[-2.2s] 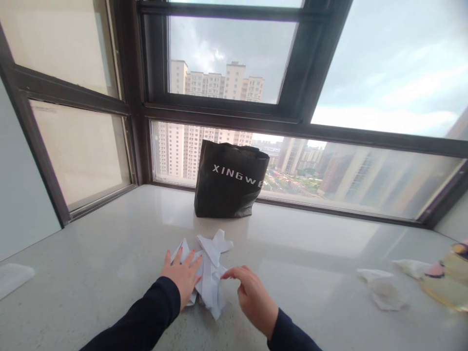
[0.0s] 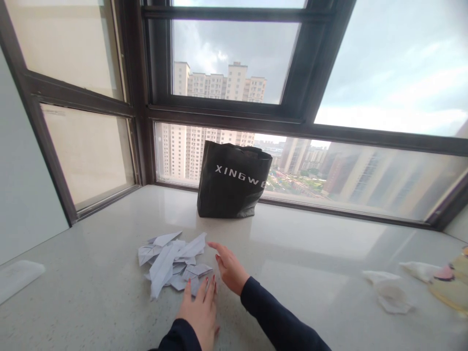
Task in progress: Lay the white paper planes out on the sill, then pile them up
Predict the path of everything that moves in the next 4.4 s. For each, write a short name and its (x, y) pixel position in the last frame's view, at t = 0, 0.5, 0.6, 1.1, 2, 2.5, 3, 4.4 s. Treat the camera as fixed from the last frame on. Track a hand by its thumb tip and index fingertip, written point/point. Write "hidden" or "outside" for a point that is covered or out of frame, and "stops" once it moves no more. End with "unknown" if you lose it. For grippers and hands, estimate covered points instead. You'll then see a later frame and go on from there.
left hand: (209, 327)/(215, 292) (240, 325)/(239, 299) (238, 317)/(241, 297) (244, 325)/(240, 283) stops
right hand: (219, 263)/(207, 249) (240, 289)/(232, 271) stops

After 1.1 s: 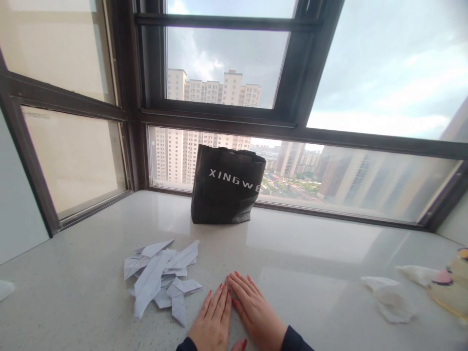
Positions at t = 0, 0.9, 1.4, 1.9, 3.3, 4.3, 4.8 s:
left hand: (239, 344)/(235, 295) (241, 340)/(235, 294) (240, 342)/(236, 294) (242, 342)/(236, 296) (242, 342)/(235, 294) (245, 345)/(234, 298) (177, 251)/(179, 242)

